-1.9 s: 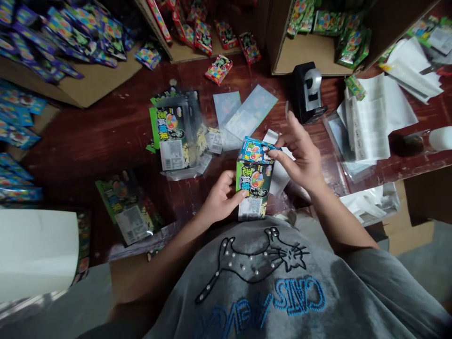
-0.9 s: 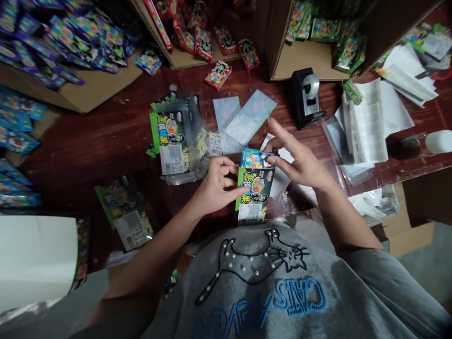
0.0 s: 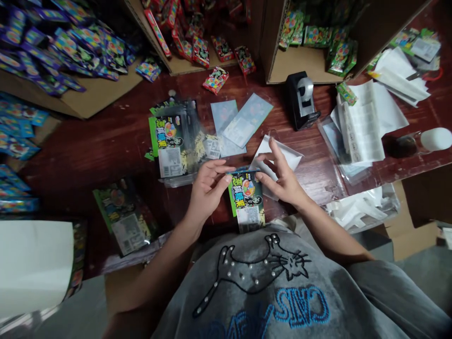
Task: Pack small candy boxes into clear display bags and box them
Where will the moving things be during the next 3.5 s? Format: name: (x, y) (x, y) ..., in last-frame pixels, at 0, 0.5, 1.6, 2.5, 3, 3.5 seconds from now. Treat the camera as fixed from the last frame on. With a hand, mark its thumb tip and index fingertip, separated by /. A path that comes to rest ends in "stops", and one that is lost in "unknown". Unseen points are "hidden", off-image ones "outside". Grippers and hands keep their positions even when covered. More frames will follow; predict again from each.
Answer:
green and black display bag: (247, 200) (249, 205) (213, 220) (107, 219) stops
green and black display bag: (170, 145) (170, 145) (170, 145) (174, 139) (184, 133) (234, 180)
left hand: (232, 176)/(227, 168) (241, 175)/(240, 176) (181, 216)/(176, 199) (177, 152)/(155, 144) (181, 144)/(175, 132) unknown
right hand: (259, 177)/(267, 140) (253, 173)/(265, 128) (208, 186)/(202, 184) (198, 178)/(200, 172) (218, 155)/(209, 130) (242, 165)/(240, 139)

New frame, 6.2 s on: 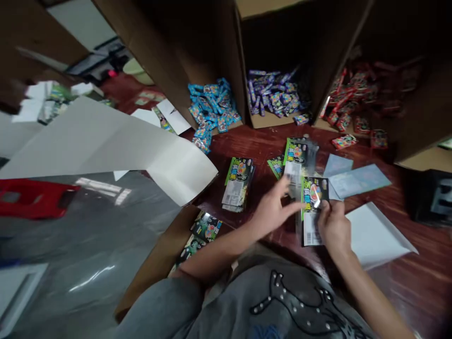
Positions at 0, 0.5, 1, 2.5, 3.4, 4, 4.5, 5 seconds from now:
green and black display bag: (315, 209) (278, 203) stops
blue candy box: hidden hidden hidden (368, 199) (367, 210) (377, 209) stops
purple candy box: hidden hidden hidden (387, 220) (361, 220) (369, 226) stops
green candy box: hidden hidden hidden hidden hidden outside outside (451, 275)
left hand: (300, 196)/(291, 175) (228, 130)/(213, 113) (223, 120)/(220, 121) (352, 195)/(346, 188) (340, 213)/(358, 197) (366, 183)/(378, 171) (384, 146)/(378, 127) (382, 266)/(418, 244)
right hand: (324, 205)/(324, 206) (294, 138)/(296, 115) (281, 115)/(278, 108) (404, 219)/(377, 204) (355, 228)/(364, 201) outside outside (388, 287)/(445, 258)

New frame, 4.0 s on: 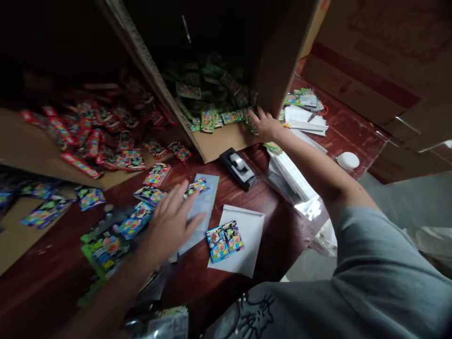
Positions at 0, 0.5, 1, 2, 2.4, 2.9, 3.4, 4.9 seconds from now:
green and black display bag: (155, 323) (155, 323) (155, 323) (155, 323) (155, 323) (175, 327) (173, 328) (201, 312)
blue candy box: (217, 245) (217, 245) (217, 245) (227, 246) (225, 241) (225, 241) hidden (227, 284)
purple candy box: (232, 236) (232, 236) (232, 236) (232, 236) (232, 236) (232, 236) (238, 229) (240, 278)
red candy box: hidden hidden (260, 239) (265, 230) (265, 234) (261, 233) (256, 232) (243, 249)
green candy box: (251, 121) (257, 182) (275, 247) (293, 245) (284, 254) (280, 252) (276, 251) (276, 251)
left hand: (205, 210)/(204, 190) (196, 157)/(178, 143) (264, 256)/(261, 220) (225, 268)/(232, 227) outside/(194, 296) (205, 329)/(208, 284) (244, 241)/(231, 209) (229, 311)/(205, 280)
right hand: (254, 142)/(257, 116) (264, 193)/(265, 169) (277, 265)/(274, 214) (295, 249)/(280, 225) (273, 262)/(263, 222) (259, 241)/(247, 218) (261, 242)/(248, 213) (255, 300)/(223, 260)

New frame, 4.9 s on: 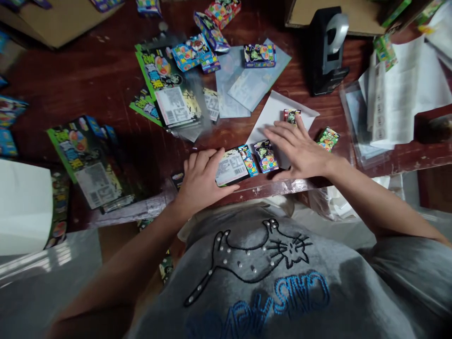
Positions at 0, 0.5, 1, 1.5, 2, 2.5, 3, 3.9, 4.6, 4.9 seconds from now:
green and black display bag: (215, 170) (222, 167) (232, 160) (234, 159) (235, 160) (235, 159) (246, 163) (256, 159) (246, 154) (245, 157)
purple candy box: (266, 156) (253, 156) (263, 153) (263, 151) hidden hidden hidden hidden hidden hidden
red candy box: (291, 117) (291, 117) (285, 121) (279, 136) (277, 153) (285, 145) (318, 106) (299, 96) (292, 47) (265, 80)
left hand: (236, 185)/(227, 149) (241, 179)/(234, 144) (247, 177)/(243, 144) (250, 176)/(242, 140) (248, 178)/(247, 144) (251, 171)/(249, 137) (257, 147)/(268, 131) (257, 144)/(251, 125) (251, 135)/(260, 127) (247, 139)/(243, 122)
right hand: (268, 184)/(255, 134) (290, 151)/(290, 106) (281, 146)/(275, 111) (282, 154)/(271, 133) (280, 166)/(266, 140) (282, 167)/(278, 131) (306, 149)/(305, 95) (300, 138)/(265, 103) (286, 84)/(288, 43) (268, 105)/(263, 90)

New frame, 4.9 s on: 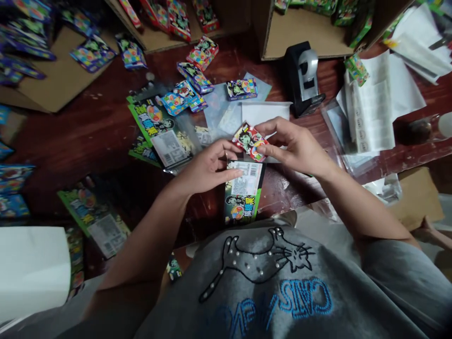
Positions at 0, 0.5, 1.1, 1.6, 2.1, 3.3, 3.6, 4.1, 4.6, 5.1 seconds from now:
green and black display bag: (243, 192) (234, 192) (253, 195) (246, 201) (245, 192) (237, 191) (236, 193) (239, 200) (240, 192) (240, 181)
green candy box: (320, 164) (315, 162) (282, 134) (258, 165) (245, 121) hidden hidden hidden hidden hidden
left hand: (242, 175)/(237, 159) (230, 173)/(216, 147) (252, 171)/(240, 147) (248, 180)/(234, 156) (242, 162)/(224, 144) (229, 172)/(226, 163) (224, 166)/(223, 159) (231, 167)/(230, 167) (227, 162)/(226, 166) (227, 159)/(226, 163)
right hand: (257, 151)/(251, 132) (291, 166)/(301, 129) (272, 150)/(271, 104) (263, 176)/(226, 141) (240, 131)/(234, 105) (247, 172)/(247, 162) (251, 170)/(244, 158) (241, 168)/(246, 167) (239, 170)/(234, 163) (240, 169)/(231, 159)

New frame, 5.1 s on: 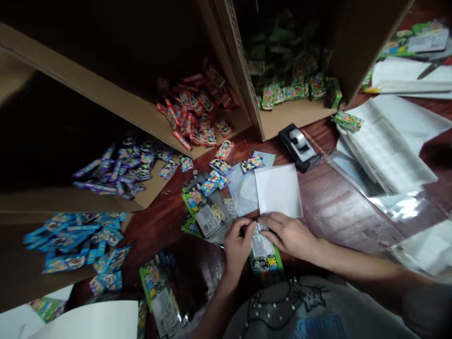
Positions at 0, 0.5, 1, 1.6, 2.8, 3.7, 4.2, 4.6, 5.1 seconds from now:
green and black display bag: (264, 250) (270, 261) stops
white label sheet: (278, 191) (276, 195) (286, 212) (303, 211) (310, 219) (308, 207) (304, 203) (296, 206) (304, 207)
left hand: (252, 224)/(253, 227) (273, 215)/(269, 201) (287, 212)/(283, 190) (290, 197)/(288, 197) (301, 202)/(296, 199) (313, 209)/(319, 195) (301, 196)/(288, 166) (292, 186)/(286, 185) (293, 189)/(289, 191)
right hand: (264, 236)/(254, 227) (278, 169)/(269, 167) (311, 217)/(299, 181) (325, 201)/(322, 198) (316, 199)/(316, 196) (325, 186)/(317, 176) (329, 193)/(326, 186) (327, 192)/(326, 193) (325, 192)/(319, 185)

